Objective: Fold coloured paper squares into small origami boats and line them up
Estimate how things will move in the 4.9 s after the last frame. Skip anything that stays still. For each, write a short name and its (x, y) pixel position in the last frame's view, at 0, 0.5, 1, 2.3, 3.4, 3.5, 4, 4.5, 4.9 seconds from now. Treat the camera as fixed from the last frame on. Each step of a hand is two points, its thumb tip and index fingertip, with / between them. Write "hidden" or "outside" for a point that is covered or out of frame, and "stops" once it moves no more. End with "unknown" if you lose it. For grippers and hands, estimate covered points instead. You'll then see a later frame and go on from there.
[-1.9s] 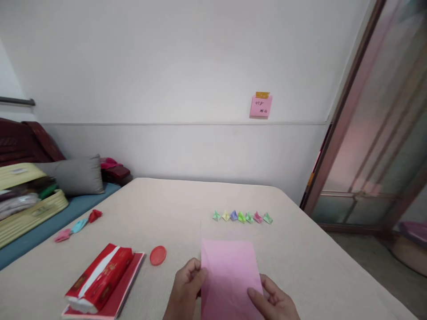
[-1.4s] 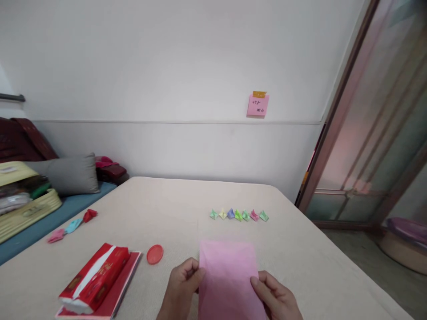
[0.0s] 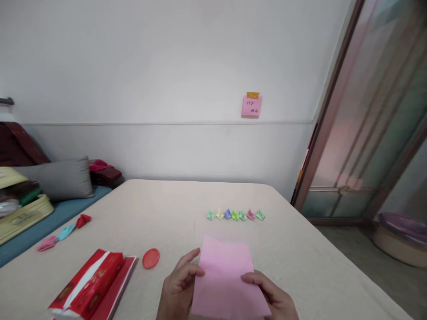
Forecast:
pink origami paper sheet: (227, 278) (228, 269) (218, 274) (216, 275) (222, 279) (226, 282) (226, 285) (210, 269) (215, 279)
left hand: (205, 277)/(204, 279) (207, 273)/(199, 281) (209, 270)/(211, 271) (212, 280)/(214, 287) (225, 297)/(227, 304) (228, 305)/(232, 311) (223, 304)/(228, 305) (208, 275)/(206, 284) (210, 287)/(209, 293)

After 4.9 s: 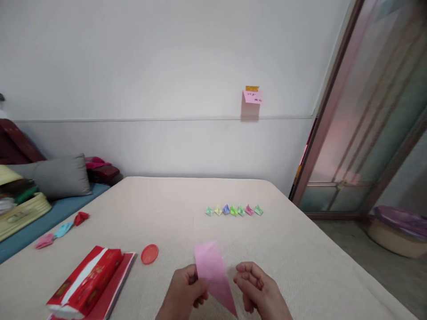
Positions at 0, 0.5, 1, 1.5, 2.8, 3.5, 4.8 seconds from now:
pink origami paper sheet: (213, 273) (224, 286) (227, 278) (222, 271) (226, 289) (229, 283) (218, 291)
left hand: (209, 281)/(207, 286) (215, 288)/(215, 291) (215, 282)/(217, 287) (212, 281)/(211, 283) (218, 280)/(217, 294) (224, 285)/(217, 295) (225, 293)/(225, 296)
right hand: (237, 273)/(239, 273) (232, 284)/(228, 271) (234, 270)/(233, 285) (231, 278)/(243, 292) (232, 278)/(234, 292) (232, 274)/(235, 294) (224, 292)/(228, 302)

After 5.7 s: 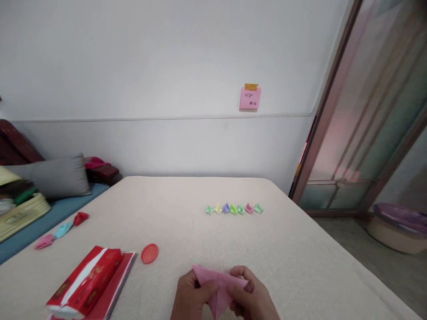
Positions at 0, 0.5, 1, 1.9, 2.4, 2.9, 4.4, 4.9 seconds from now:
left hand: (218, 280)/(216, 285) (212, 267)/(213, 289) (218, 278)/(221, 278) (224, 286)/(221, 286) (219, 288)/(216, 286) (219, 296)/(215, 274) (229, 278)/(229, 301) (220, 275)/(221, 295)
right hand: (228, 282)/(231, 279) (230, 281)/(232, 289) (230, 282)/(229, 287) (227, 288)/(223, 288) (232, 291)/(232, 291) (232, 287)/(231, 281) (232, 284)/(231, 294) unknown

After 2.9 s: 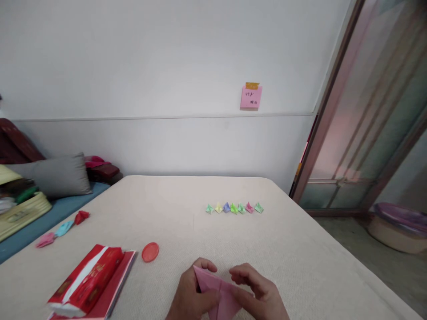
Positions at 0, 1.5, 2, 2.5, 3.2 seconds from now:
pink origami paper sheet: (221, 292) (219, 284) (214, 287) (220, 280) (215, 275)
left hand: (220, 295)/(215, 273) (229, 277)/(229, 300) (220, 273)/(221, 293) (230, 286)/(231, 297) (219, 275)/(220, 288)
right hand: (233, 286)/(231, 280) (233, 283)/(231, 293) unknown

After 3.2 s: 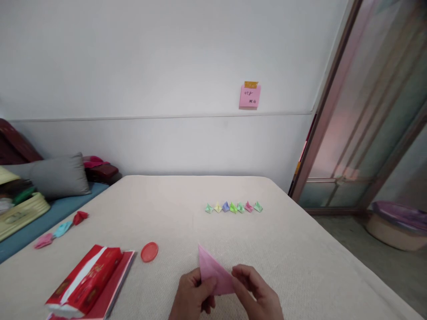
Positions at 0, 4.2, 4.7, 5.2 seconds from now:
pink origami paper sheet: (213, 274) (224, 290) (219, 292) (219, 303)
left hand: (218, 274)/(219, 287) (212, 312)/(224, 301) (213, 297)/(216, 291) (216, 290)/(215, 295)

